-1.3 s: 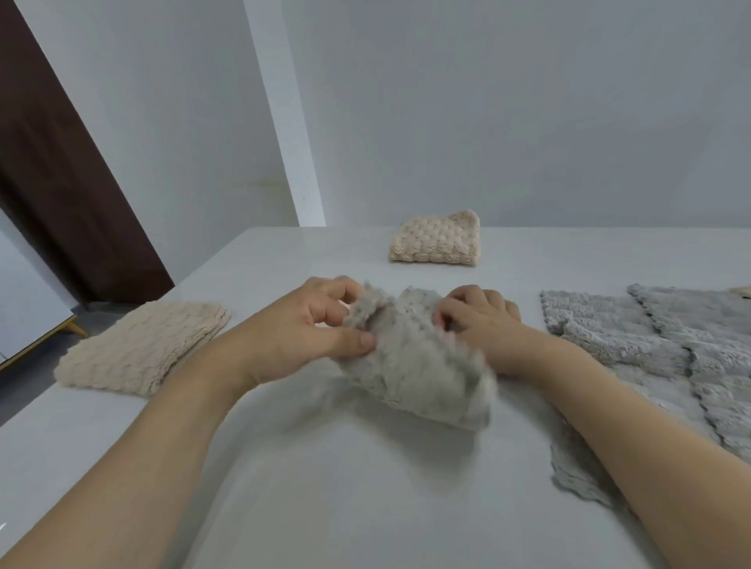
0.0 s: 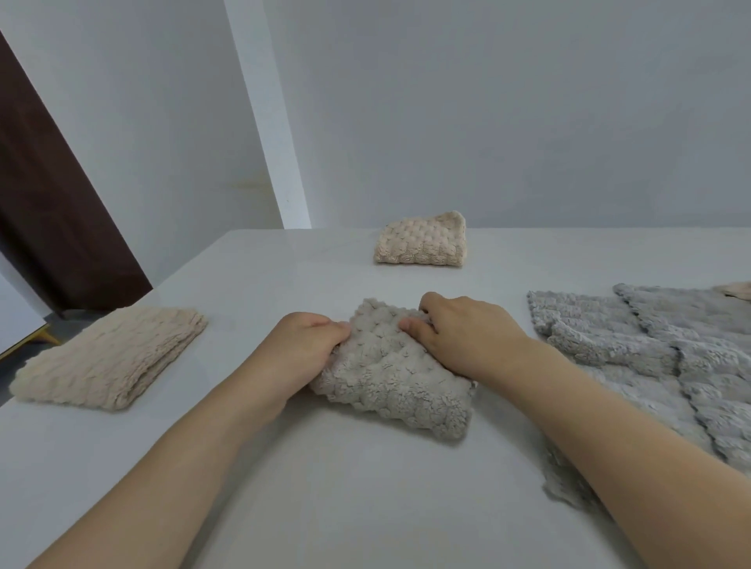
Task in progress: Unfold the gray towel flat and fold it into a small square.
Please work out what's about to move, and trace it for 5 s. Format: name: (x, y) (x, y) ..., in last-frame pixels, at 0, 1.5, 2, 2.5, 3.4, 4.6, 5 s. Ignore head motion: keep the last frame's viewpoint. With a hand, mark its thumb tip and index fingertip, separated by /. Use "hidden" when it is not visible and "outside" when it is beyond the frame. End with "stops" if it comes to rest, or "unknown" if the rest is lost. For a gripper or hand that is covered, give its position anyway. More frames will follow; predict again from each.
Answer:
gray textured towel: (397, 370) (386, 335) (384, 340) (391, 348) (398, 340) (404, 347) (406, 348)
left hand: (354, 321)/(349, 353) (404, 376)/(399, 355) (403, 388)/(400, 370) (413, 373)/(396, 373) (350, 333)/(333, 319) (393, 360)/(328, 311) (335, 324)/(329, 316)
right hand: (400, 313)/(430, 321) (415, 294)/(414, 287) (413, 297)/(412, 288) (411, 296)/(413, 292) (418, 294)/(442, 317) (468, 294)/(468, 303) (482, 285)/(489, 294)

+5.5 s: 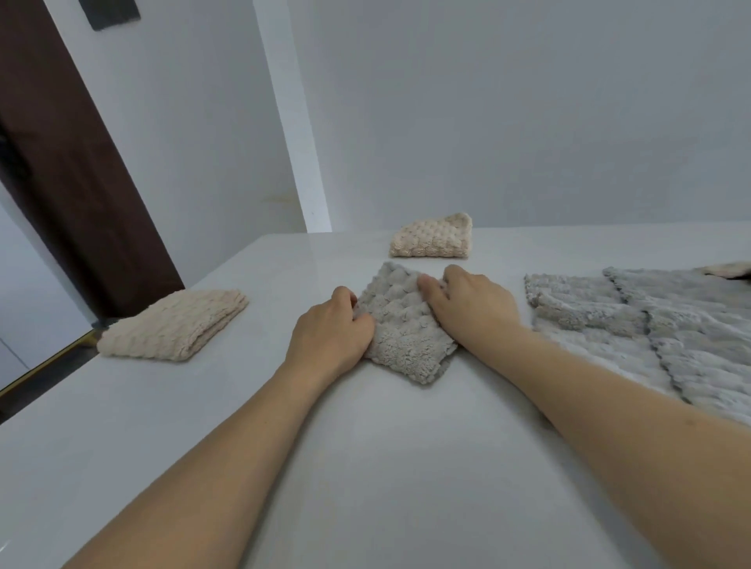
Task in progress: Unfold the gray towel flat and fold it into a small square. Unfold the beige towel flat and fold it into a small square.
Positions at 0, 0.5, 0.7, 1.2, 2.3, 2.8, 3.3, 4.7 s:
gray textured towel: (405, 323) (404, 336) (406, 330) (421, 378) outside hidden hidden hidden
beige textured towel: (730, 271) (730, 271) (730, 271) (730, 271) (730, 271) (730, 271) outside outside
left hand: (359, 310)/(353, 308) (394, 312)/(375, 325) (386, 313)/(356, 323) (362, 357)/(347, 372) (533, 428)/(495, 371) outside/(730, 297) (730, 254)/(739, 261) outside
right hand: (426, 271)/(448, 293) (448, 310)/(446, 311) (455, 305)/(451, 301) (441, 340)/(441, 343) (675, 397)/(641, 358) outside outside outside

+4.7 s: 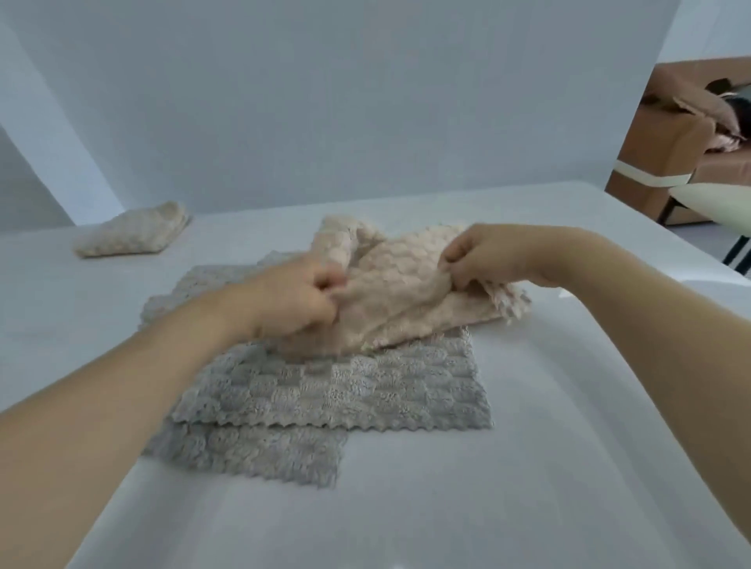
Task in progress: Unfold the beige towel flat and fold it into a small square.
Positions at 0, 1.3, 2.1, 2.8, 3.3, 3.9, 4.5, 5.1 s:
beige textured towel: (399, 287) (425, 384) (423, 373) (410, 378) (415, 376) (407, 378) stops
left hand: (330, 313)/(328, 309) (386, 298)/(377, 268) (355, 351)/(332, 302) (364, 378)/(347, 317) (333, 314)/(318, 278) (317, 278)/(301, 253) (318, 334)/(299, 289) (356, 351)/(337, 296)
right hand: (461, 285)/(461, 288) (445, 282)/(446, 258) (491, 336)/(499, 296) (474, 366)/(477, 314) (477, 295)/(487, 267) (463, 271)/(474, 248) (453, 321)/(468, 282) (452, 340)/(464, 294)

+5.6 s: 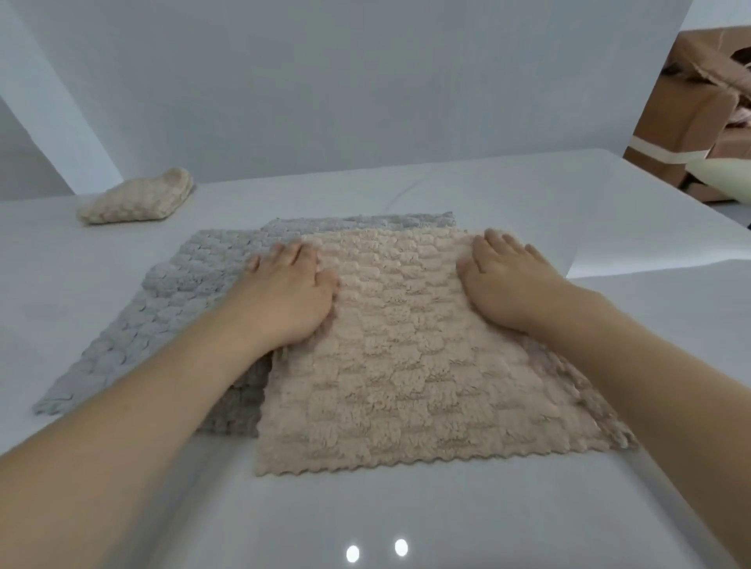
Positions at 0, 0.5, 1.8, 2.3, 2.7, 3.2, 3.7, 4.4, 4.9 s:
beige textured towel: (411, 340) (420, 340) (420, 272) (425, 264) (421, 267) (413, 271) (406, 267) (393, 271) (390, 272)
left hand: (330, 263)/(313, 231) (417, 333)/(413, 283) (358, 233)/(356, 243) (367, 221)/(350, 232) (364, 212)/(353, 217) (344, 223)/(333, 236) (335, 208)/(314, 237) (342, 246)/(325, 222) (341, 232)/(323, 206)
right hand: (460, 251)/(474, 225) (435, 263)/(436, 226) (496, 219)/(503, 238) (494, 202)/(504, 223) (484, 211)/(487, 213) (487, 199)/(491, 223) (491, 211)/(490, 212) (445, 232)/(455, 211) (446, 223)/(461, 198)

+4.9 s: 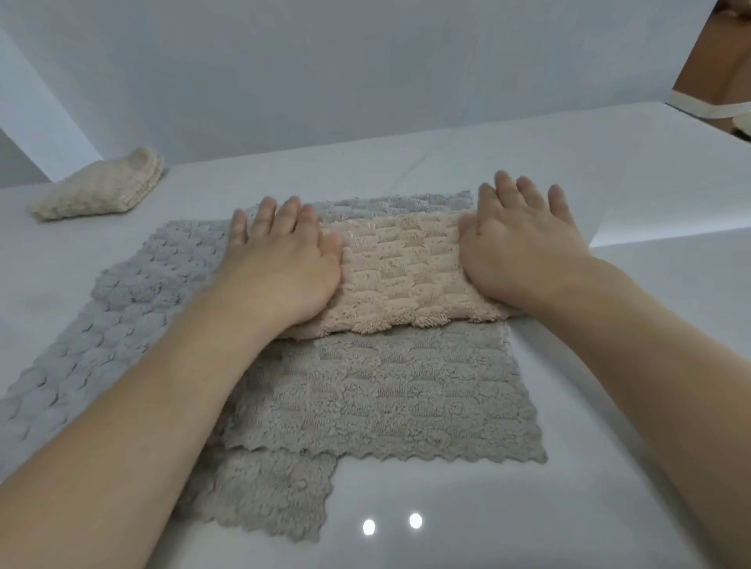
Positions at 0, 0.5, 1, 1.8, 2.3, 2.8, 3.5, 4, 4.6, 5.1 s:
beige textured towel: (399, 272) (409, 270) (411, 304) (423, 348) (429, 344) (446, 344) (427, 255) (424, 256) (426, 244) (388, 261)
left hand: (334, 225)/(312, 191) (330, 227)/(318, 215) (367, 269)/(366, 252) (350, 343)/(385, 354) (320, 337)/(393, 334) (414, 339)/(390, 333) (377, 210)/(355, 233) (366, 216)/(360, 236) (357, 194)/(351, 219) (330, 174)/(336, 185)
right hand: (470, 208)/(487, 174) (506, 217)/(549, 193) (477, 195)/(481, 137) (439, 210)/(422, 156) (440, 229)/(427, 220) (441, 221)/(443, 190) (466, 170)/(454, 187) (477, 205)/(455, 188) (458, 189)/(451, 171) (417, 196)/(410, 180)

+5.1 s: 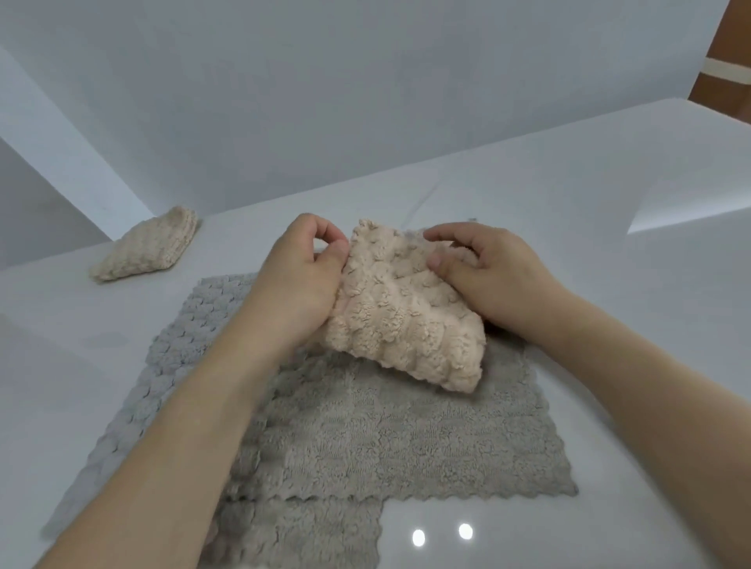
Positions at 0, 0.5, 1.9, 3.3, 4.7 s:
beige textured towel: (402, 309) (369, 316) (361, 323) (370, 338) (378, 310)
left hand: (341, 234)/(348, 243) (432, 390)/(404, 369) (410, 370)/(406, 354) (303, 306)/(292, 311) (329, 304)/(315, 288)
right hand: (424, 246)/(418, 228) (410, 276)/(395, 272) (412, 281)/(395, 278) (409, 279)/(385, 267) (410, 247)/(456, 282)

